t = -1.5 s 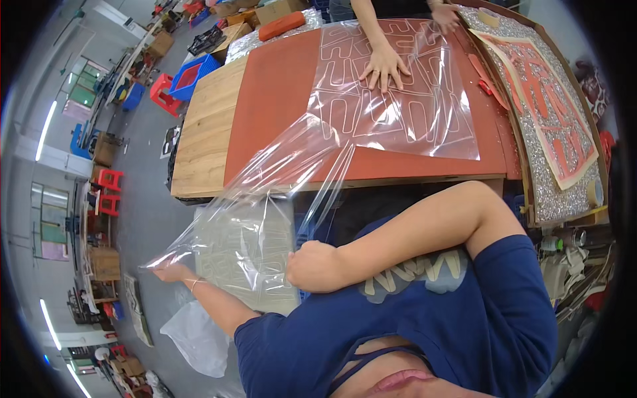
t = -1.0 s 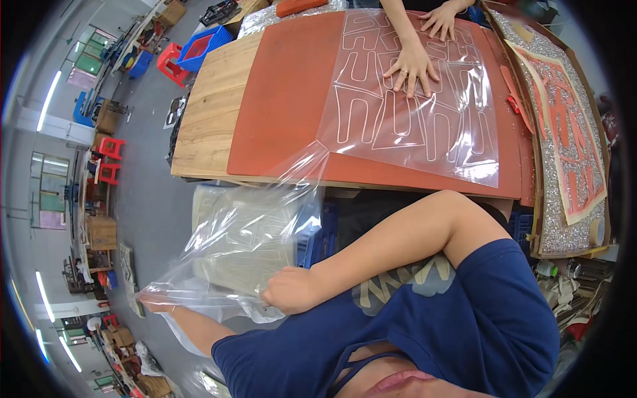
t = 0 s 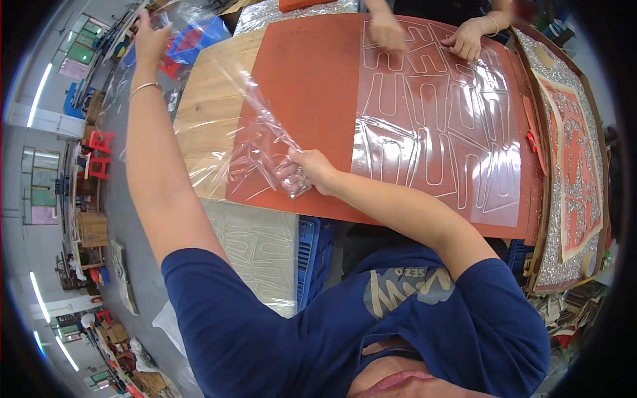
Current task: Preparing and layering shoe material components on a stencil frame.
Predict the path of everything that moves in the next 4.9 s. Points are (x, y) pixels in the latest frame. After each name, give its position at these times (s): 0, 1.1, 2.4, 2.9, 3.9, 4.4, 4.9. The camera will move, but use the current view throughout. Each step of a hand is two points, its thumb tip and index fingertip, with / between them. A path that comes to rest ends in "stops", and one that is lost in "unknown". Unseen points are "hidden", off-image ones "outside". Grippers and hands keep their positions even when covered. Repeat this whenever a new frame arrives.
clear plastic film: (219, 124) (238, 129) stops
left hand: (171, 22)/(142, 13) (336, 170)/(330, 163) (395, 255)/(388, 252) (376, 173)/(363, 156) (365, 165)/(358, 148) (355, 165)/(355, 150) (356, 165)/(355, 150)
right hand: (288, 150)/(281, 167) (469, 226)/(467, 219) (475, 274)/(478, 274) (451, 202)/(453, 196) (441, 234)/(440, 224) stops

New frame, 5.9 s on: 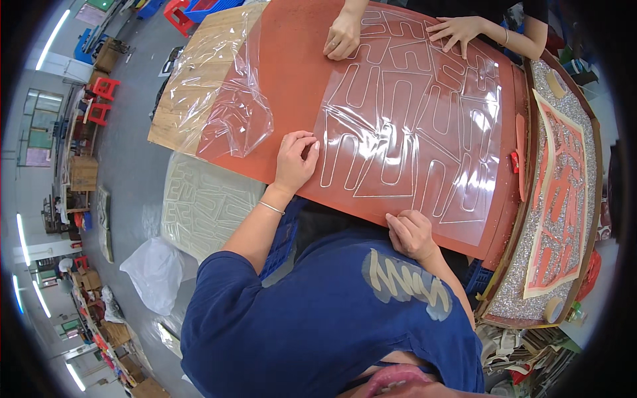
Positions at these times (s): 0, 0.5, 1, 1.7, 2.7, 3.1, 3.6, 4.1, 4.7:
small clear tape strip: hidden hidden hidden (324, 113) (294, 163) (245, 193) (268, 165) (268, 181) (263, 171)
left hand: (316, 145)/(314, 141) (321, 146)/(318, 137) (322, 145)/(316, 135) (320, 111)/(303, 97) (294, 168)/(294, 160) (239, 185)/(238, 178) (275, 166)/(265, 148) (266, 172)/(258, 148) (272, 174)/(247, 174)
right hand: (393, 223)/(390, 215) (423, 205)/(424, 195) (401, 217)/(398, 207) stops

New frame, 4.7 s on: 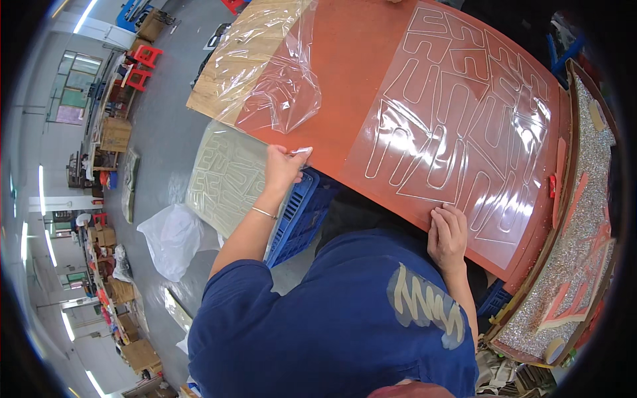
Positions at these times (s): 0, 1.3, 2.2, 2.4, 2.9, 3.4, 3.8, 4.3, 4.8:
small clear tape strip: (302, 151) (306, 161) (309, 150) (307, 148) (347, 160) (454, 207) (508, 334) (499, 349) (500, 356)
left hand: (311, 156)/(285, 152) (316, 162)/(312, 170) (307, 145)/(297, 145) (304, 142)/(300, 138) (349, 160)/(345, 155) (443, 206)/(444, 197) (425, 172)/(423, 165) (404, 127)/(408, 134) (393, 111)/(398, 119)
right hand: (437, 222)/(437, 212) (437, 221)/(437, 212) (439, 221)/(439, 212) (439, 221)/(439, 212) (443, 233)/(444, 225) (456, 221)/(470, 215) (509, 338)/(515, 336) (505, 348)/(504, 347) (501, 353)/(507, 357)

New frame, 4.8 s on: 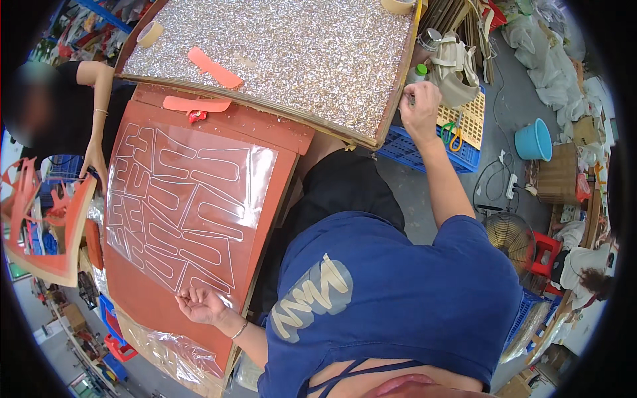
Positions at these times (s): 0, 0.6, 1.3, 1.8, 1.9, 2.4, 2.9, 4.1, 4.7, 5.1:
small clear tape strip: (409, 98) (406, 93) (391, 95) (381, 101) (369, 114) hidden hidden hidden hidden hidden
orange stencil frame with taped border: (48, 221) (48, 221) (48, 221) (48, 221) (48, 221) (48, 221) (155, 219) (165, 214) (185, 227) (190, 230)
left hand: (176, 298)/(179, 296) (336, 172)/(329, 153) (395, 103)/(389, 96) (391, 101)/(380, 106) (384, 102)/(375, 108) (335, 192)/(336, 186) (178, 310)/(167, 330) (146, 315)/(146, 304) (202, 314)/(203, 308) (203, 319)/(204, 314)
right hand: (406, 96)/(409, 87) (408, 90)/(411, 86) (385, 93)/(380, 94) (381, 101)/(375, 101) (385, 113)/(378, 114) (368, 167)/(369, 172) (207, 144)/(207, 116) (215, 123)/(208, 142) (255, 148)/(247, 136) (264, 149)/(260, 135)

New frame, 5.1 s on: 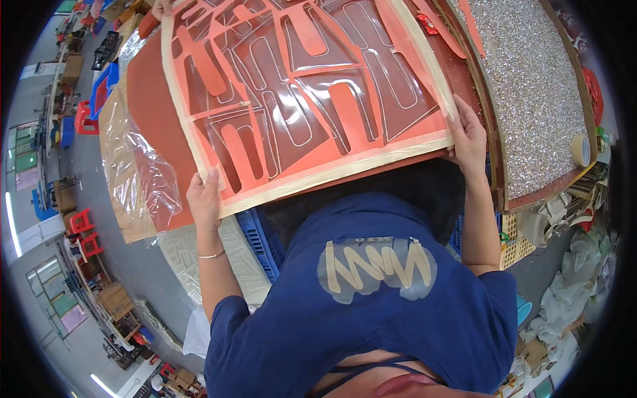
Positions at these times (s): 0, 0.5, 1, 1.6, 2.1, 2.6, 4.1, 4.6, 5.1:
left hand: (211, 169)/(215, 165) (215, 185)/(215, 179) (208, 190)/(210, 183) (214, 186)/(220, 191) (219, 188)/(221, 194) (226, 187)/(227, 194) (243, 191)/(230, 200) (247, 194)/(257, 150) (259, 184)/(255, 143)
right hand: (449, 113)/(450, 98) (462, 131)/(461, 115) (470, 122)/(466, 107) (455, 121)/(451, 111) (456, 123)/(453, 112) (462, 123)/(457, 109) (460, 118)/(456, 105) (456, 115)/(452, 104) (453, 114)/(450, 105)

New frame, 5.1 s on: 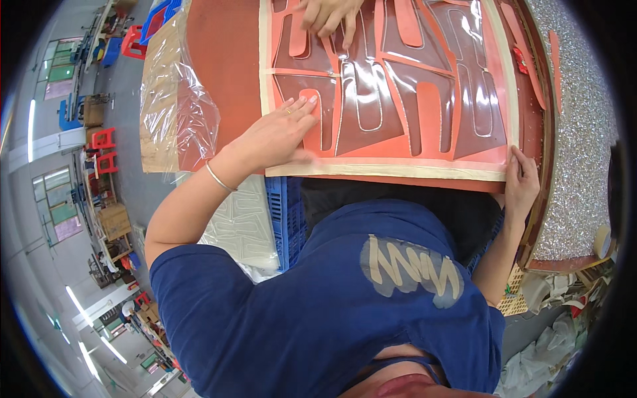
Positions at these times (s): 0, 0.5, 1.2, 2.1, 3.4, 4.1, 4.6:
orange stencil frame with taped border: (380, 60) (388, 60) (391, 54) stops
left hand: (307, 154)/(317, 111) (337, 158)/(345, 131) (397, 172)/(397, 144) (403, 90)/(383, 48) (407, 91)/(385, 48) (406, 91)/(391, 55) (404, 88)/(391, 57)
right hand: (515, 157)/(515, 147) (514, 164)/(518, 159) (435, 97)/(432, 82) (453, 91)/(464, 76) (457, 63)/(458, 63) (459, 66)/(462, 60) (460, 68)/(462, 65)

